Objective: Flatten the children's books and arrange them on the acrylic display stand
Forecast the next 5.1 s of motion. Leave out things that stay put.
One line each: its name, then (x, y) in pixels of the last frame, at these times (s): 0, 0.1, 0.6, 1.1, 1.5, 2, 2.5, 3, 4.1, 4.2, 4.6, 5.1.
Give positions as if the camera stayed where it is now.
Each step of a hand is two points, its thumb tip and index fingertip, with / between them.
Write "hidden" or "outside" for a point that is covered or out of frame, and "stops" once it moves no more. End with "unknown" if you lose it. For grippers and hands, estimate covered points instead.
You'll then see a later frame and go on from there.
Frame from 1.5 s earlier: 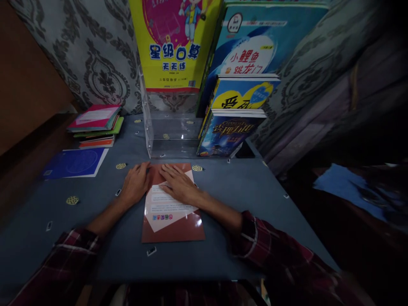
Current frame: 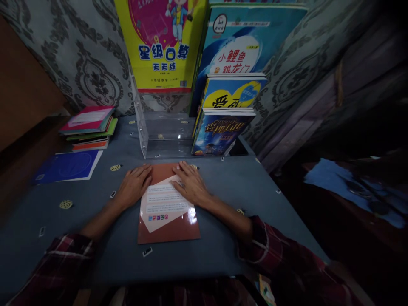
reddish-brown picture book with white illustrated front cover: (169, 202) (169, 202) (167, 193) (167, 199) (166, 193) (167, 189) stops
left hand: (150, 177)/(153, 168) (150, 177)/(153, 168) (150, 173)/(153, 165) (159, 196)/(162, 182) (171, 233)/(180, 207) (170, 226)/(178, 202) (160, 179)/(159, 168) (161, 177)/(161, 169) (158, 170)/(161, 161) stops
right hand: (172, 182)/(172, 169) (172, 182)/(171, 168) (171, 177)/(170, 165) (171, 180)/(172, 169) (174, 176)/(174, 167) (174, 178)/(174, 170) (177, 178)/(175, 169) (177, 179)/(174, 168) (165, 176)/(164, 163) (167, 175)/(167, 161) (171, 173)/(171, 161) (180, 170)/(178, 160)

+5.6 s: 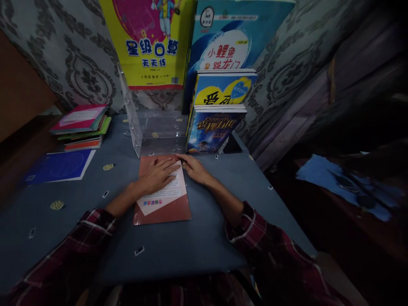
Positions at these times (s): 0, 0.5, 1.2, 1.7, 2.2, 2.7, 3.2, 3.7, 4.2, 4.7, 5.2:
left hand: (174, 175)/(180, 166) (174, 175)/(181, 169) (177, 185)/(185, 180) (159, 166)/(153, 160) (166, 165)/(164, 159) (177, 165)/(181, 159) (176, 165)/(182, 160) (175, 169)/(183, 166) (175, 172)/(183, 168) (177, 176)/(185, 172) (177, 177)/(184, 175)
right hand: (183, 162)/(173, 154) (181, 166)/(173, 156) (181, 165)/(172, 159) (180, 165)/(173, 159) (182, 165)/(174, 152) (182, 166)/(175, 151) (183, 166)/(176, 154) (184, 165)/(175, 155) (184, 165)/(174, 157) (185, 169)/(176, 161) (187, 176)/(178, 168)

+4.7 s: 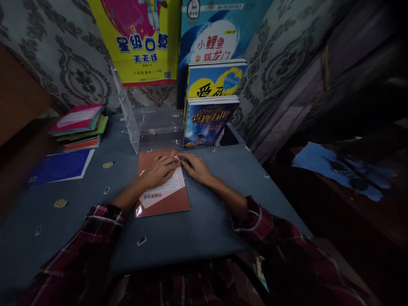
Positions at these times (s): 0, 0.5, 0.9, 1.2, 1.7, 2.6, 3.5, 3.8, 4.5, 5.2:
left hand: (175, 170)/(183, 166) (175, 171)/(182, 169) (175, 177)/(183, 175) (176, 180)/(183, 175) (178, 187)/(185, 181) (178, 192)/(186, 187) (180, 203)/(186, 198) (183, 210)/(186, 203) (173, 217)/(188, 204) (173, 227)/(178, 207)
right hand: (183, 162)/(174, 156) (185, 169)/(175, 162) (186, 169)/(175, 164) (191, 176)/(175, 170) (193, 178)/(175, 171) (193, 184)/(176, 178) (195, 194)/(177, 189) (196, 196)/(177, 190) (199, 210)/(183, 204) (194, 216)/(180, 212)

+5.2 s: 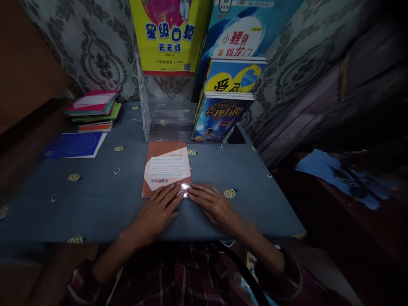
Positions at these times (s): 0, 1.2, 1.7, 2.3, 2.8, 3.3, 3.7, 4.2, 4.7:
reddish-brown picture book with white illustrated front cover: (167, 168) (167, 168) (168, 168) (167, 176) (166, 176) (170, 179) (173, 171) (173, 145) (167, 159)
left hand: (177, 209)/(184, 193) (149, 193)/(151, 180) (144, 178)/(146, 171) (143, 173)/(149, 166) (145, 173)/(155, 164) (146, 172)/(157, 163) (145, 166)/(154, 161) (143, 154)/(146, 159) (142, 159)/(145, 164)
right hand: (198, 202)/(185, 198) (179, 199)/(170, 190) (175, 203)/(169, 183) (184, 197)/(174, 191) (186, 194)/(178, 175) (187, 188)/(179, 173) (187, 171)/(180, 165) (187, 156)/(187, 166) (183, 154)/(181, 156)

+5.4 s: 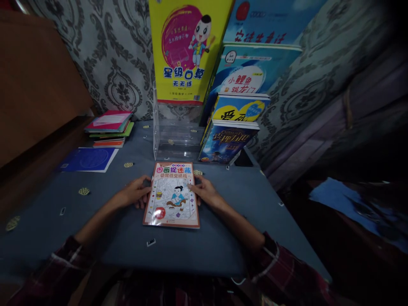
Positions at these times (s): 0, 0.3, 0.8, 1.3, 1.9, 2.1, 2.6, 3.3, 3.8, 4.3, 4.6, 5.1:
left hand: (155, 189)/(152, 184) (152, 175)/(156, 174) (157, 174)/(161, 169) (158, 173)/(162, 166) (158, 173)/(162, 167) (158, 172)/(163, 166) (160, 173)/(167, 167) (166, 170)/(171, 167) (173, 170)/(179, 169) (179, 171)/(190, 167) (182, 171)/(193, 168) (183, 172)/(193, 170)
right hand: (185, 185)/(188, 177) (185, 187)/(188, 177) (189, 184)/(187, 176) (157, 180)/(159, 165) (158, 180)/(161, 165) (157, 181)/(161, 166) (164, 180)/(164, 166) (180, 179)/(178, 169) (194, 171)/(187, 165) (197, 172)/(190, 161) stops

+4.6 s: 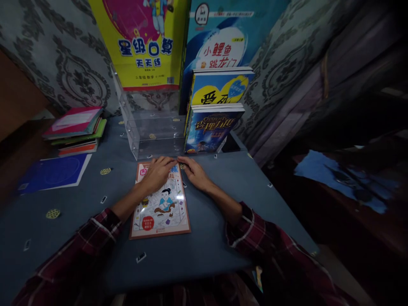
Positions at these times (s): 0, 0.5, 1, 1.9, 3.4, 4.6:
left hand: (167, 169)/(179, 162) (168, 170)/(180, 165) (169, 172)/(181, 169) (169, 175)/(181, 175) (176, 190)/(182, 184) (185, 218)/(185, 191)
right hand: (184, 167)/(174, 157) (184, 168)/(173, 159) (184, 168)/(173, 161) (184, 168)/(173, 162) (187, 180)/(174, 174) (187, 183)/(176, 181)

